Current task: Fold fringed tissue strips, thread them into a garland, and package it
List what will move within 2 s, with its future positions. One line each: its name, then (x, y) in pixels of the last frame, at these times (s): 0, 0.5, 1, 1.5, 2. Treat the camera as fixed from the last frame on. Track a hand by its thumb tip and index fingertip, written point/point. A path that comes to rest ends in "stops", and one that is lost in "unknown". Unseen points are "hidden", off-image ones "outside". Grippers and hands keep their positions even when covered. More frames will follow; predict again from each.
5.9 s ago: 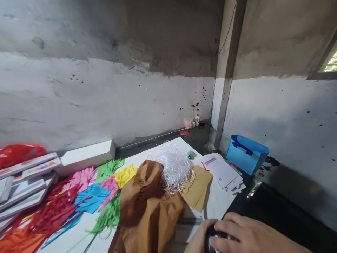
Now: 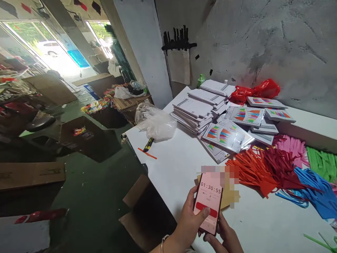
left hand: (209, 208)/(201, 187) (191, 197)/(199, 186) stops

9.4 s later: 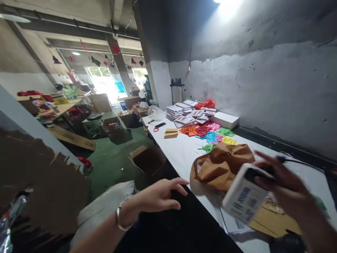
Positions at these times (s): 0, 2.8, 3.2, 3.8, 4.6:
white power bank: (246, 193) (176, 129) (173, 129) (168, 130) (166, 130)
black USB cable: (295, 163) (171, 130) (178, 132) (173, 122) (175, 128)
left hand: (183, 207)/(190, 184) (175, 129)/(175, 130) unknown
right hand: (255, 175)/(252, 160) (187, 132)/(184, 138) (183, 128)/(182, 129) (172, 122)/(173, 124) (173, 130)/(173, 129)

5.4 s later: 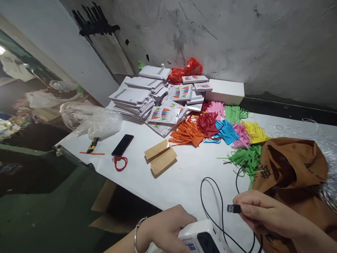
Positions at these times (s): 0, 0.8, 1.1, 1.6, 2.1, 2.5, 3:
white power bank: hidden (195, 239) (196, 240) (201, 240) (198, 238) (164, 192) (179, 178)
black USB cable: (221, 214) (219, 203) (223, 201) (221, 201) (219, 200) (210, 194) (210, 192)
right hand: (239, 206)/(252, 226) (226, 227)/(234, 238) (226, 231)/(237, 244) (223, 233)/(235, 240) (223, 218)/(225, 215) (253, 192)/(250, 193) (233, 170)/(232, 176)

